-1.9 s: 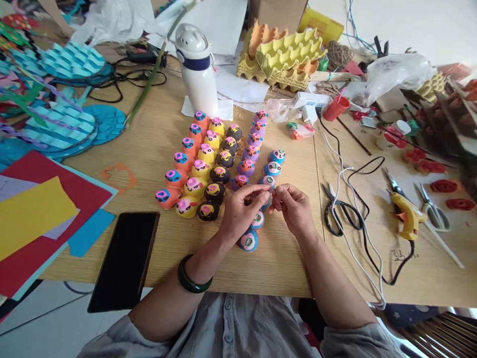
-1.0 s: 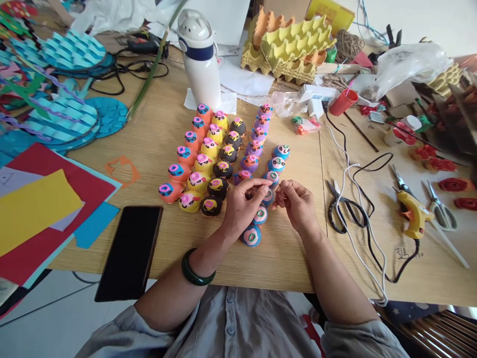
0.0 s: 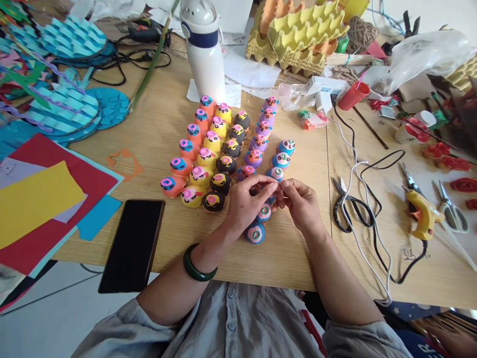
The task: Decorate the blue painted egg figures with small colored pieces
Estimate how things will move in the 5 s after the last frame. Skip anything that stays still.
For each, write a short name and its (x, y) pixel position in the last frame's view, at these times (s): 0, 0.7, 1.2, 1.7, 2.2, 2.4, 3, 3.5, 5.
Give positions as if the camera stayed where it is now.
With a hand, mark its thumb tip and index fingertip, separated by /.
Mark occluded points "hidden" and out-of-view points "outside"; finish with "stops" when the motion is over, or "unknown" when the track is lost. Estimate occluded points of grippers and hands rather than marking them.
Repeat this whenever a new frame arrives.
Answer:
right hand: (282, 180)/(277, 193) (283, 180)/(280, 188) (280, 182)/(281, 184) (279, 183)/(280, 182) (276, 186)/(277, 182) (278, 185)/(279, 182) (282, 182)/(282, 181) (280, 183)/(279, 183) (276, 186)/(276, 185)

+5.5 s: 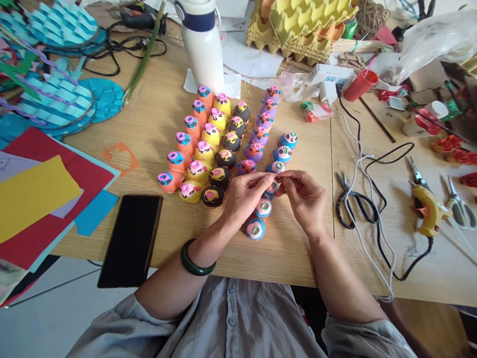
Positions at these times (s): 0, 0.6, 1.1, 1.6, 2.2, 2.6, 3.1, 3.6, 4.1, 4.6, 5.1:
tiny colored decoration piece: (276, 176) (276, 176) (275, 177) (279, 176) (280, 177) (281, 171) (283, 169) (277, 175) (277, 176) (276, 177) (286, 172)
right hand: (282, 178)/(279, 176) (279, 181)/(277, 179) (279, 181)/(279, 180) (282, 177)/(281, 175) (282, 179)/(280, 180) (281, 171)/(280, 173) (284, 169)/(284, 172) (276, 174)/(278, 179) (278, 176)/(278, 178) (277, 179)/(277, 176) (287, 170)/(288, 172)

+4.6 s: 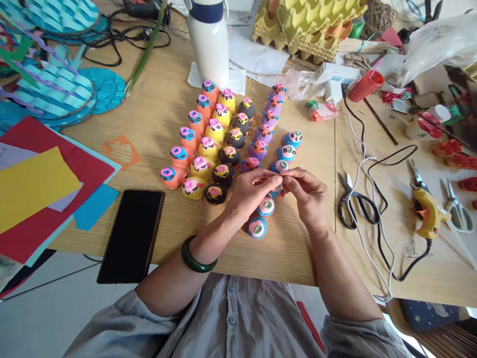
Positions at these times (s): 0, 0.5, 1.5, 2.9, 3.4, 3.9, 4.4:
purple egg-carton figure strip: (265, 128) (265, 128) (265, 128) (265, 128) (265, 128) (265, 133) (274, 134)
tiny colored decoration piece: (282, 176) (291, 170) (287, 168) hidden hidden hidden hidden
left hand: (285, 177)/(281, 181) (279, 173)/(280, 179) (279, 176)/(280, 181) (282, 169)/(287, 165) (184, 133)/(178, 131) (201, 148)/(183, 152) (197, 148)/(182, 151)
right hand: (283, 178)/(282, 174) (293, 169)/(293, 171) (289, 165)/(289, 170) (279, 186)/(272, 172) (252, 135)/(251, 121) (261, 133)/(263, 112) (255, 140)/(253, 134)

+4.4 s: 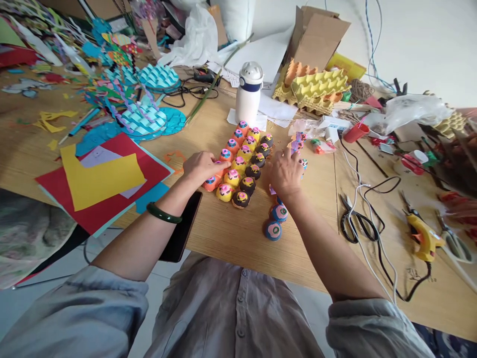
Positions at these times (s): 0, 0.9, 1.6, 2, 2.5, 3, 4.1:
orange egg-carton figure strip: (227, 156) (226, 156) (235, 137) (237, 158) (239, 160) (236, 160) (218, 150)
yellow egg-carton figure strip: (240, 162) (240, 162) (240, 162) (240, 162) (240, 162) (240, 162) (236, 171)
black egg-carton figure strip: (254, 167) (254, 167) (254, 167) (273, 169) (271, 164) (283, 163) (240, 161)
purple egg-carton figure strip: (288, 159) (283, 155) (254, 164) (256, 165) (256, 165) (272, 160) (211, 141)
left hand: (230, 164)/(216, 166) (230, 167)/(217, 166) (230, 154)/(219, 154) (235, 169)/(224, 169) (244, 173)/(230, 171) (272, 174)/(253, 177) (218, 157)/(206, 162)
right hand: (274, 162)/(273, 158) (281, 162)/(279, 148) (252, 169)/(245, 162) (258, 166)/(271, 152) (252, 168)/(269, 150) (272, 159)/(284, 149) (237, 156)/(240, 152)

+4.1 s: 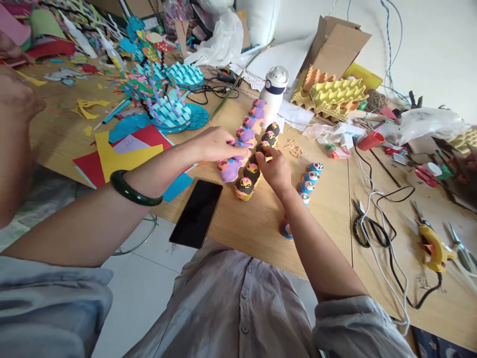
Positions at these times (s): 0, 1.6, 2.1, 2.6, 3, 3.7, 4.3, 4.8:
orange egg-carton figure strip: (243, 147) (320, 185) hidden hidden hidden hidden hidden hidden
purple egg-carton figure strip: (244, 137) (357, 187) outside outside outside hidden hidden hidden
left hand: (246, 153)/(233, 157) (324, 163)/(306, 181) (293, 214)/(288, 211) (294, 201)/(291, 200) (293, 187)/(295, 185) (290, 160)/(314, 164) (318, 186)/(311, 192) (316, 182)/(307, 194)
right hand: (259, 154)/(261, 151) (343, 182)/(335, 168) outside unknown

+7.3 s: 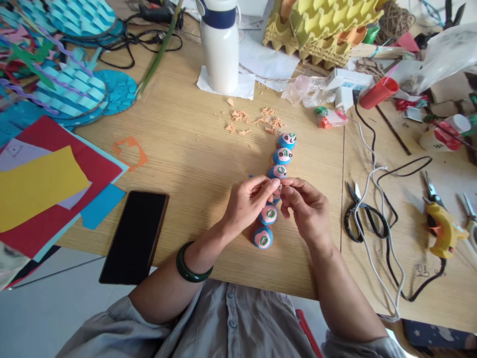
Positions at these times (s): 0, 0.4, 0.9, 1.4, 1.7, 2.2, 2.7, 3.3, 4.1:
left hand: (283, 181)/(276, 195) (279, 178)/(275, 197) (289, 193)/(287, 189) (283, 185)/(286, 184) (284, 188)/(285, 188) (283, 186)/(284, 184) (281, 184)/(286, 183) (283, 186)/(281, 190) (285, 185)/(284, 186)
right hand: (284, 188)/(279, 184) (289, 183)/(285, 197) (289, 183)/(286, 197) (290, 184)/(287, 192) (287, 184)/(284, 194) stops

